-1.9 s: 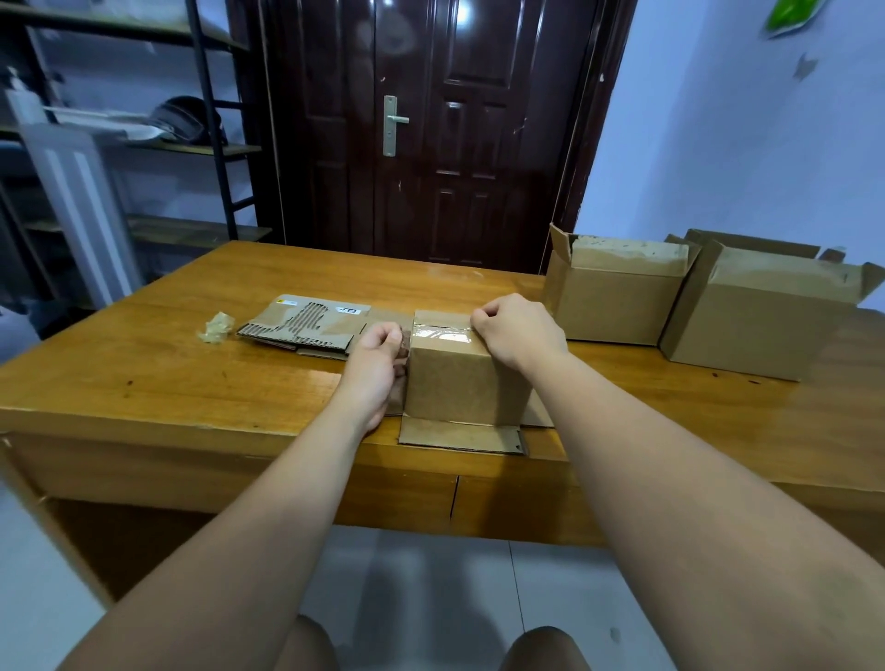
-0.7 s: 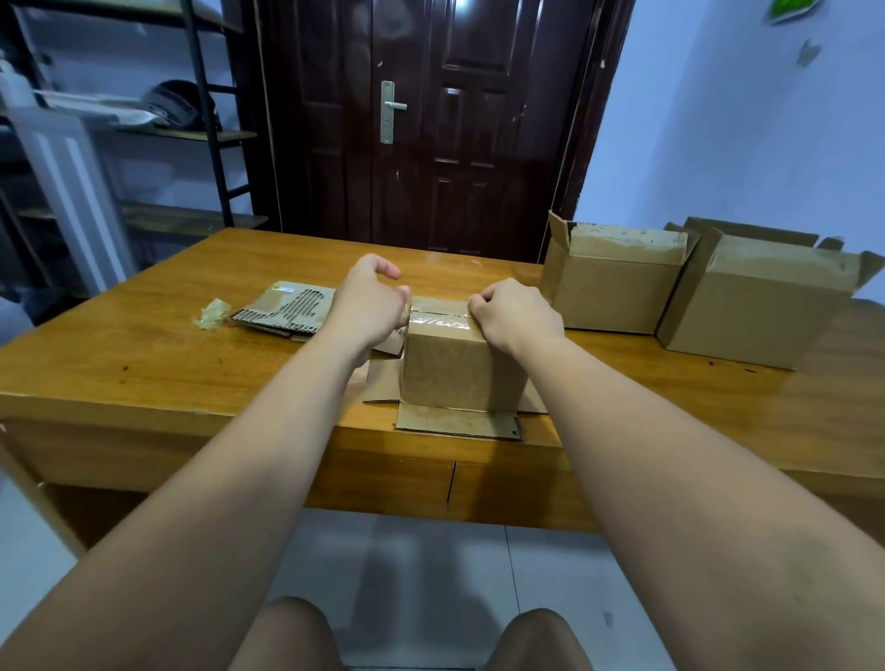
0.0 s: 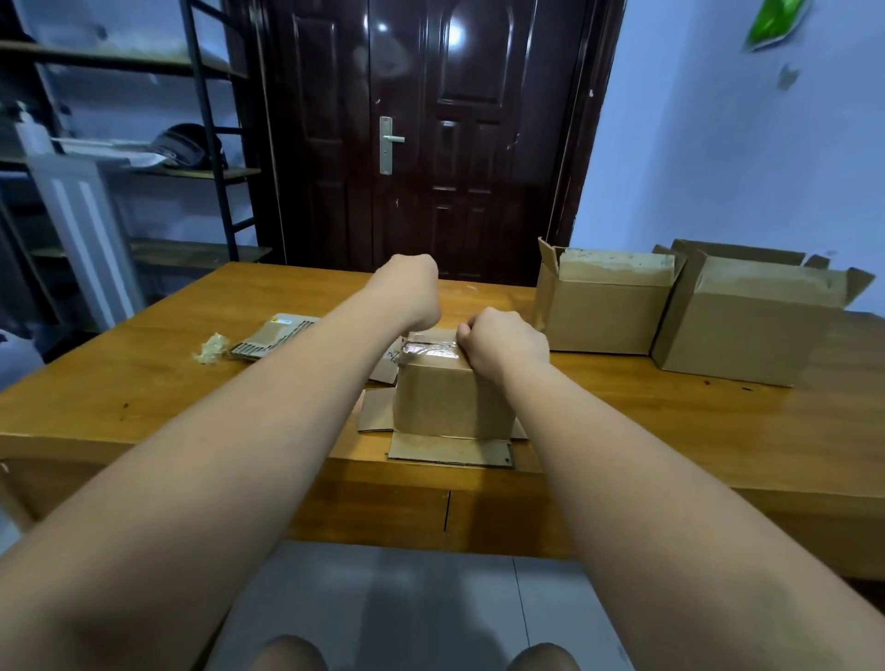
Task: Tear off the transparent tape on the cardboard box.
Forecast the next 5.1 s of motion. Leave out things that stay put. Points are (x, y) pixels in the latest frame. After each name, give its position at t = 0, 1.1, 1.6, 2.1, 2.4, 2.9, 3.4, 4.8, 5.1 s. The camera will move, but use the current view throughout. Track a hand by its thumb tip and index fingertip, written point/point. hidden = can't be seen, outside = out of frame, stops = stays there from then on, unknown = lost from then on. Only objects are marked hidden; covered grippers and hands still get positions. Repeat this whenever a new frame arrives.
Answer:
transparent tape strip: (419, 346) (463, 304) (451, 309) (499, 329) (560, 356) (546, 377) (492, 353) (494, 352) (485, 353)
left hand: (415, 301)/(425, 302) (472, 301)/(452, 282) (413, 309)/(426, 277) (473, 325)/(468, 328) (471, 327)/(466, 330) (469, 324)/(466, 329) stops
right hand: (466, 324)/(467, 340) (427, 339)/(447, 337) (462, 315)/(451, 343) (525, 312)/(505, 301) (618, 323)/(593, 322) (569, 382)/(569, 356) (567, 368)/(560, 370) (514, 344)/(513, 359) (495, 345)/(509, 362)

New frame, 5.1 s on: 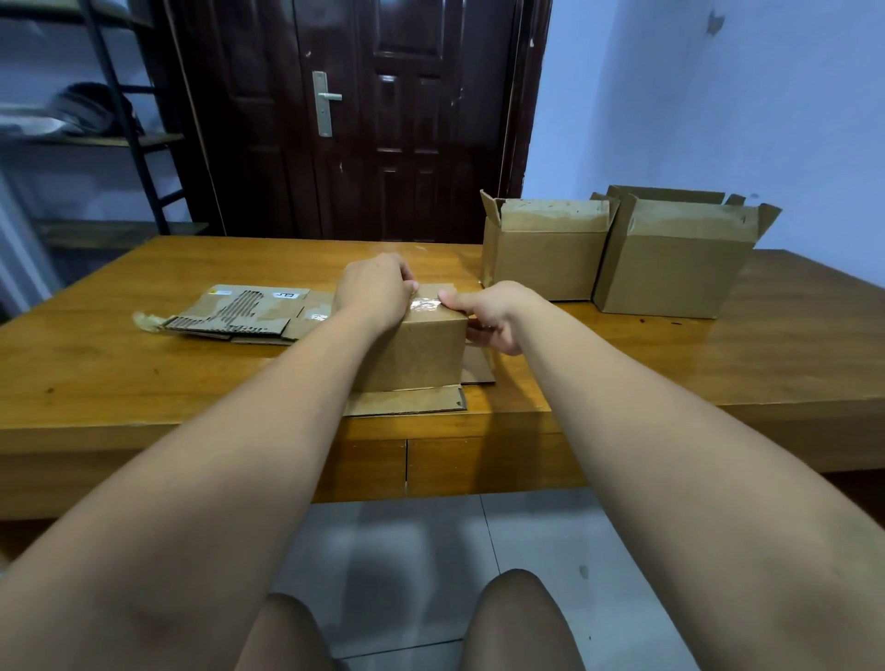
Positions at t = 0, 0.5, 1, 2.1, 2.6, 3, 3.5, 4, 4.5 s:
transparent tape strip: (430, 304) (428, 304) (430, 304) (439, 304) (437, 304) (443, 305) (456, 299) (432, 285) (429, 272)
left hand: (412, 274)/(410, 279) (411, 275)/(408, 280) (410, 273)/(409, 278) (410, 274)/(408, 280) (410, 274)/(408, 281) (411, 273)/(409, 278) (414, 274)/(413, 281) (411, 277)/(418, 279) (431, 288)/(425, 294)
right hand: (439, 295)/(453, 310) (431, 300)/(446, 313) (437, 300)/(450, 313) (476, 300)/(465, 318) (458, 326)/(447, 327) (468, 322)/(457, 328) (489, 286)/(483, 269) (445, 246)/(442, 220) (451, 222)/(435, 237)

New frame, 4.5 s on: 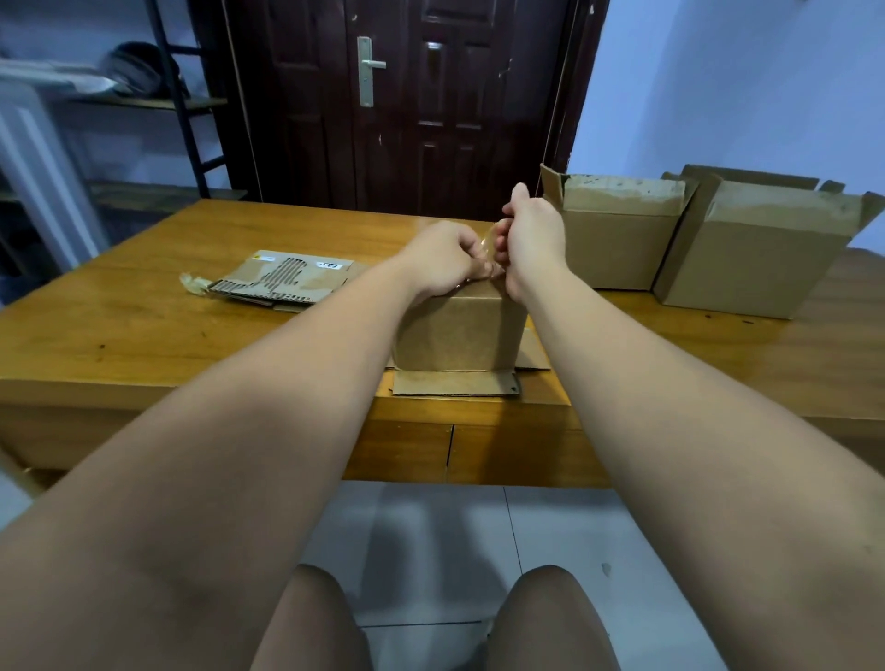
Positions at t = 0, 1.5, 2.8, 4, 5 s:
transparent tape strip: (489, 249) (393, 292) (469, 229) (454, 239) hidden
left hand: (492, 266)/(486, 272) (369, 287)/(393, 296) (466, 226)/(482, 222) (438, 215)/(459, 213) (191, 288)/(161, 255)
right hand: (518, 195)/(499, 211) (452, 245)/(455, 241) (476, 228)/(472, 210) (451, 242)/(446, 242) (447, 249)/(447, 245)

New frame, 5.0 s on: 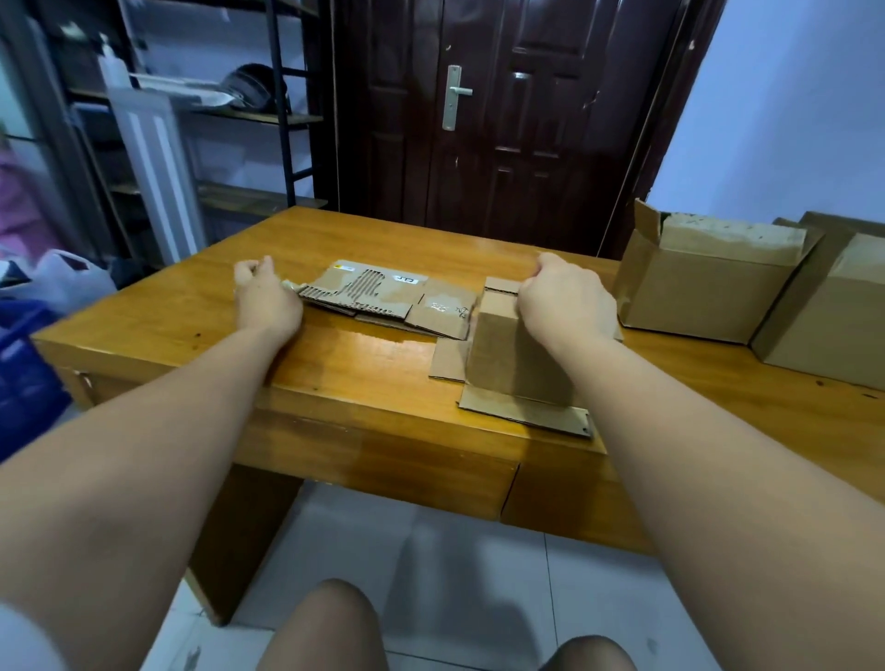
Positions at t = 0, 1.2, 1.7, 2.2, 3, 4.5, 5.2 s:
small brown cardboard box: (521, 357) (519, 356) (518, 352) (529, 353) (548, 340) (537, 280) (527, 236)
crumpled tape wad: (288, 286) hidden (264, 295) stops
left hand: (281, 289)/(259, 256) (285, 288)/(284, 285) (358, 272)/(359, 251) (525, 302)/(489, 264) (557, 312)/(544, 301) (539, 305)/(505, 209) (477, 227)/(475, 204)
right hand: (536, 278)/(535, 274) (535, 280)/(538, 270) (538, 277)/(539, 265) (551, 294)/(536, 277) (584, 316)/(632, 305) (582, 312)/(641, 210) (626, 231)/(682, 207)

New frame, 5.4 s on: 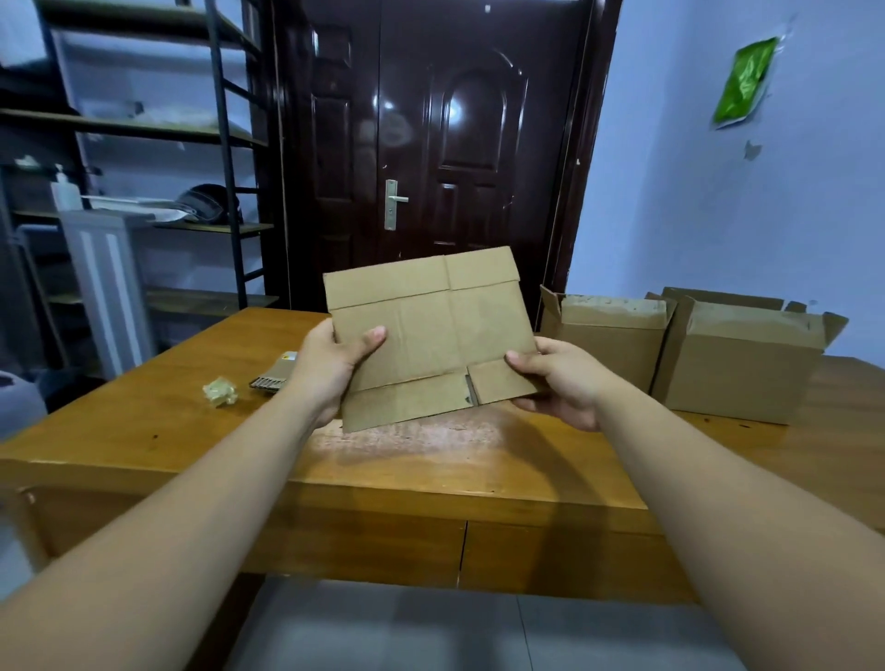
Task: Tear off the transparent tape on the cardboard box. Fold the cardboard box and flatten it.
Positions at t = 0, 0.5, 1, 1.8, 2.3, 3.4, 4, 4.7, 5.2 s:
small brown cardboard box: (431, 336) (471, 340) (408, 357) (406, 394) (347, 373) (338, 373) (332, 362) stops
flattened printed cardboard box: (278, 374) (330, 377) (395, 414) (379, 429) (315, 401) (318, 404) (292, 402) stops
medium brown cardboard box: (608, 339) (608, 339) (608, 339) (608, 339) (608, 339) (608, 339) (608, 339) (604, 346) (540, 350)
left hand: (380, 322)/(379, 317) (369, 405)/(327, 372) (320, 392)/(286, 339) (334, 373)/(336, 369) (348, 401)/(346, 384) (371, 412)/(365, 393) (453, 399)/(464, 360) (502, 379)/(504, 338) (489, 351)/(459, 333)
right hand: (503, 359)/(498, 354) (525, 364)/(523, 374) (473, 368)/(471, 365) (429, 412)/(451, 429) (354, 413)/(384, 394) (391, 407)/(386, 388) (464, 403)/(467, 358) (579, 317)/(571, 272) (537, 307)/(520, 295)

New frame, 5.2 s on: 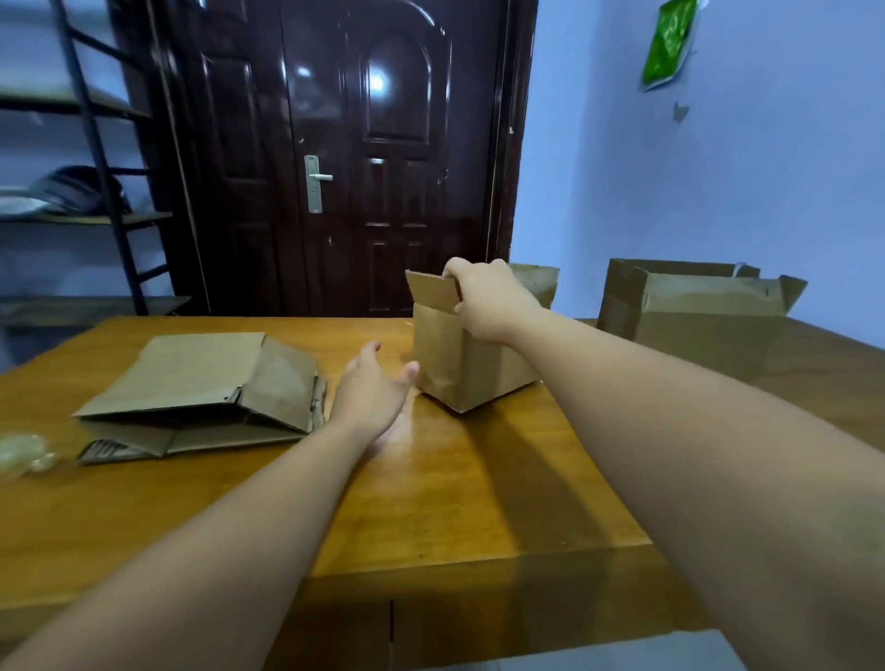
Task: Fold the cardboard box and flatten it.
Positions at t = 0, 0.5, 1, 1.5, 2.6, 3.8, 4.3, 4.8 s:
medium brown cardboard box: (477, 343) (429, 359) (430, 359) (441, 368) (476, 420) (446, 427) (489, 446) (471, 436)
left hand: (412, 355)/(375, 334) (326, 343)/(338, 352) (355, 382)/(364, 377) (335, 398)/(350, 400) (393, 436)/(391, 450) (388, 435)/(385, 441) (399, 350)/(406, 377) (387, 352)/(383, 382)
right hand: (467, 294)/(445, 280) (422, 214)/(420, 225) (417, 283)/(443, 319) (421, 334)/(430, 308) (513, 419)/(499, 444) (410, 405)/(453, 340) (491, 426)/(465, 360) (514, 349)/(530, 347)

